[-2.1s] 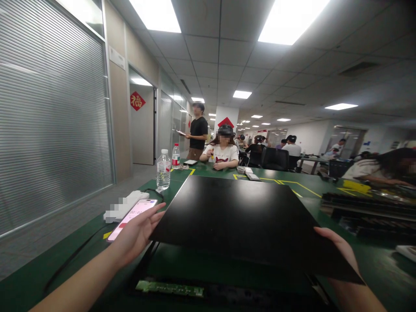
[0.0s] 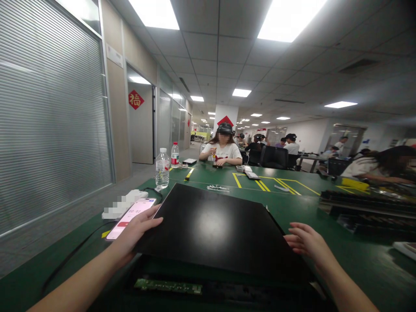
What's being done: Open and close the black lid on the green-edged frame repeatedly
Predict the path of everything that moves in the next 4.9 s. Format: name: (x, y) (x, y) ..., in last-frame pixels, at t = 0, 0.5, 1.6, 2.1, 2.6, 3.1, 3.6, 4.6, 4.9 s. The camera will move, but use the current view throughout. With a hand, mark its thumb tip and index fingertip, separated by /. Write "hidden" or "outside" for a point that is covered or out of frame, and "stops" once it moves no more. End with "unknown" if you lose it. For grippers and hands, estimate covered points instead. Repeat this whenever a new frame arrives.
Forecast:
flat black lid panel: (218, 225) (218, 226) (221, 231) (218, 228) (219, 231) (220, 232) (221, 232) stops
left hand: (167, 217)/(169, 203) (168, 218)/(170, 205) (169, 224)/(171, 214) (166, 221)/(170, 208) (163, 223)/(167, 213) (166, 223)/(169, 213) (167, 222)/(170, 214) (165, 231)/(167, 216) (167, 230)/(168, 216)
right hand: (288, 229)/(289, 224) (290, 229)/(289, 226) (290, 229)/(289, 228) (290, 229)/(289, 227) (289, 229)/(288, 228) (290, 228)/(289, 228) (289, 229)/(289, 229) (288, 233)/(287, 233) (289, 234)/(288, 234)

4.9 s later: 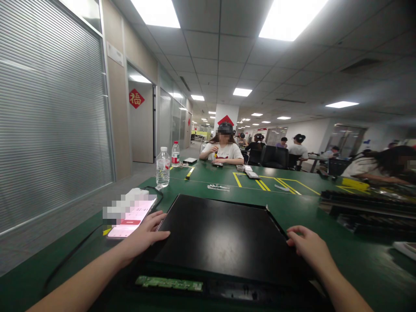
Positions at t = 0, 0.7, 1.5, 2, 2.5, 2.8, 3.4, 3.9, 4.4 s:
left hand: (168, 229)/(169, 214) (168, 230)/(169, 215) (169, 232)/(170, 217) (167, 229)/(169, 218) (166, 231)/(168, 221) (167, 233)/(167, 221) (166, 233)/(166, 222) (167, 241)/(172, 221) (167, 267)/(181, 241)

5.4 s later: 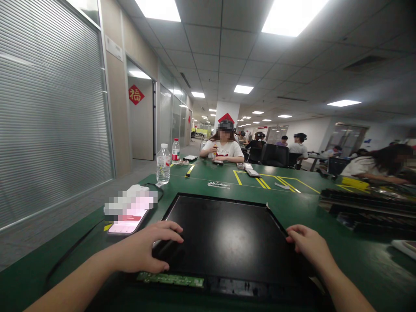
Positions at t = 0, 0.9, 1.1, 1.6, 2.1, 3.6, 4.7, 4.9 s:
left hand: (162, 268)/(182, 243) (166, 227)/(171, 220) (163, 228)/(170, 223) (158, 229)/(170, 225) (158, 229)/(169, 227) (160, 230)/(171, 214) (168, 217)/(168, 207) (170, 219)/(167, 207)

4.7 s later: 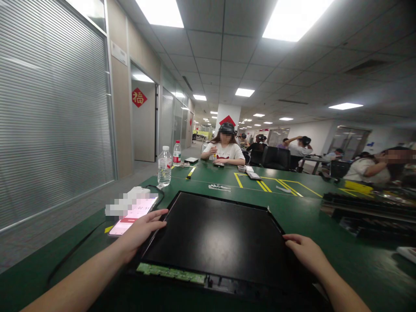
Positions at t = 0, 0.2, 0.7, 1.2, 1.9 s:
left hand: (169, 221)/(169, 210) (172, 223)/(168, 210) (173, 224)/(173, 213) (173, 225)/(175, 213) (173, 216)/(175, 203)

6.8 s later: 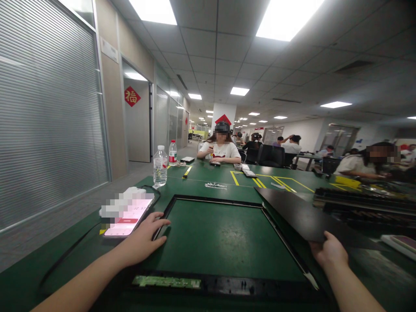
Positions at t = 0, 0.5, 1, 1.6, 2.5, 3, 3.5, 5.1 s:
flat black lid panel: (307, 217) (307, 217) (307, 217) (307, 217) (307, 217) (307, 216) hidden (235, 217)
black frame with green circuit strip: (221, 240) (221, 240) (226, 241) (228, 241) (230, 239) (229, 240) (228, 239) (227, 237)
left hand: (165, 236)/(171, 224) (165, 232)/(170, 221) (159, 232)/(172, 221) (165, 232)/(173, 223) (167, 233)/(175, 222) (163, 233)/(174, 220) (162, 231)/(174, 217) (167, 211)/(174, 204)

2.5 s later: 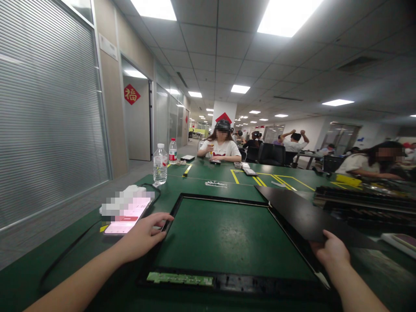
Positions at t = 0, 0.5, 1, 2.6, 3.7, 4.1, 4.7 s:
flat black lid panel: (308, 215) (308, 214) hidden (235, 216) (218, 217) (216, 218) (221, 222)
left hand: (165, 232)/(173, 220) (161, 231)/(172, 218) (160, 229)/(173, 215) (164, 209)/(173, 202) (163, 209)/(169, 197) (163, 210)/(169, 198) (170, 216)/(175, 206)

